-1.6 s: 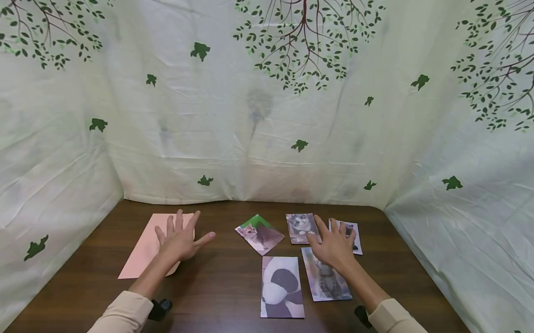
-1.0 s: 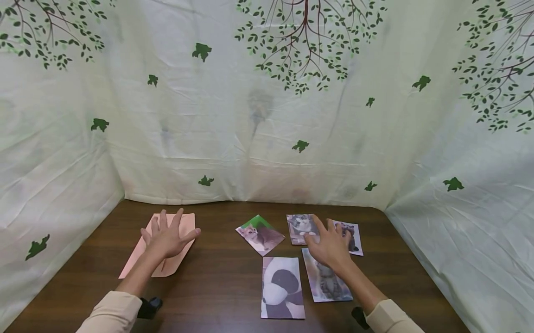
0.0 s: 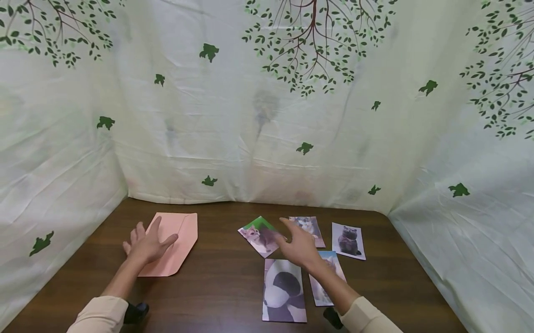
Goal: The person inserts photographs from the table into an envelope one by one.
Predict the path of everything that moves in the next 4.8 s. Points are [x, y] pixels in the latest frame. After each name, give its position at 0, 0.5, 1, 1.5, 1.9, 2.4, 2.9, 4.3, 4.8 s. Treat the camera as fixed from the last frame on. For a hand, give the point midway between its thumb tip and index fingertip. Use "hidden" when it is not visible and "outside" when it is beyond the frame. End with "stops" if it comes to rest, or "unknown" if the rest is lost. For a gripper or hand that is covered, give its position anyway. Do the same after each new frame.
pink envelope: [166, 243] [166, 243] [166, 243] [169, 243] [170, 243] [182, 242] [199, 246] [219, 245] [219, 245]
left hand: [161, 226] [161, 230] [161, 234] [160, 236] [161, 235] [175, 234] [193, 237] [214, 235] [215, 235]
right hand: [271, 227] [263, 229] [264, 231] [266, 231] [273, 228] [283, 225] [296, 222] [356, 227] [361, 235]

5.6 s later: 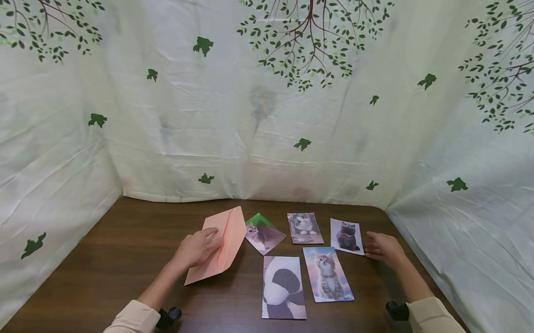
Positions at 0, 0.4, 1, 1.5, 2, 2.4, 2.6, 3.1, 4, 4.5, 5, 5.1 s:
dark gray cat photo with white background: [346, 236] [346, 236] [343, 234] [341, 234] [341, 235] [341, 234] [341, 234] [341, 234] [338, 230] stops
right hand: [361, 234] [359, 234] [359, 234] [357, 234] [357, 231] [356, 230] [355, 230] [353, 230] [350, 230] [346, 228] stops

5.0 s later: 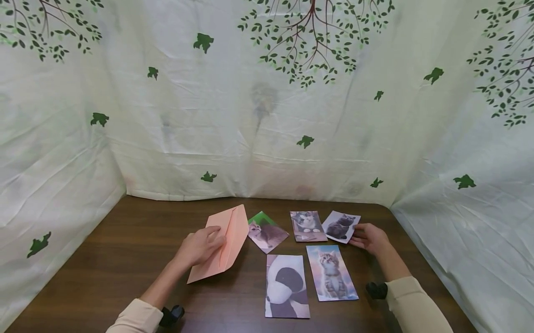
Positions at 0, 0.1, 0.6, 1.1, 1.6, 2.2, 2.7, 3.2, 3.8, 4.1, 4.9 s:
dark gray cat photo with white background: [340, 227] [340, 227] [344, 225] [350, 221] [341, 218] [315, 212] [294, 213] [278, 220] [264, 229] [259, 233] [252, 234]
right hand: [346, 225] [346, 226] [351, 225] [358, 221] [348, 217] [323, 209] [303, 209] [286, 214] [272, 221] [267, 223] [259, 223]

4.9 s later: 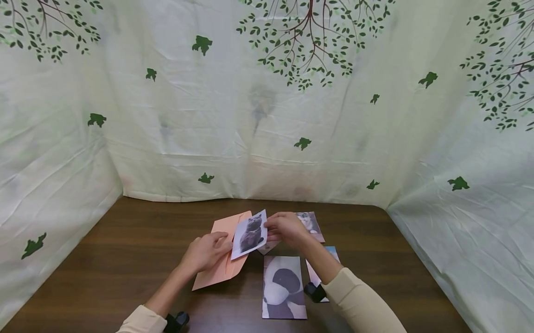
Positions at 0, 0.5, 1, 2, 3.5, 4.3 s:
dark gray cat photo with white background: [249, 235] [246, 235] [243, 236] [243, 238] [235, 246] [234, 245]
right hand: [256, 224] [253, 224] [248, 224] [249, 229] [232, 237] [231, 235]

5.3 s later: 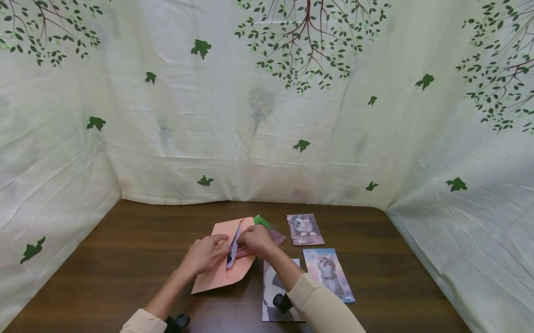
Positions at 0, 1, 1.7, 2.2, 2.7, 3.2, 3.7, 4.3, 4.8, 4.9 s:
right hand: [229, 239] [260, 225] [292, 220] [309, 226] [319, 233] [327, 240] [329, 243] [327, 246] stops

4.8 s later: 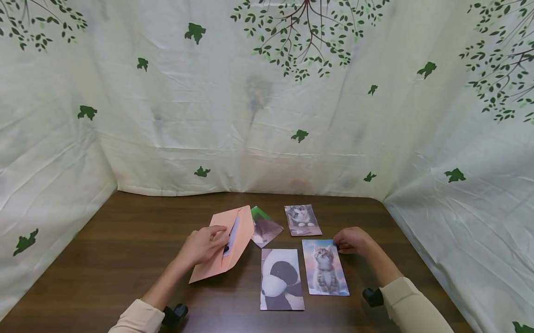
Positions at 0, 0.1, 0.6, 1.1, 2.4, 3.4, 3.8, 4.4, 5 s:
tabby kitten photo with pastel background: [325, 267] [325, 267] [325, 265] [324, 256] [295, 239] [269, 226] [256, 228] [245, 236] [240, 236]
right hand: [325, 241] [325, 241] [326, 237] [327, 233] [301, 215] [279, 200] [266, 204] [256, 211] [250, 211]

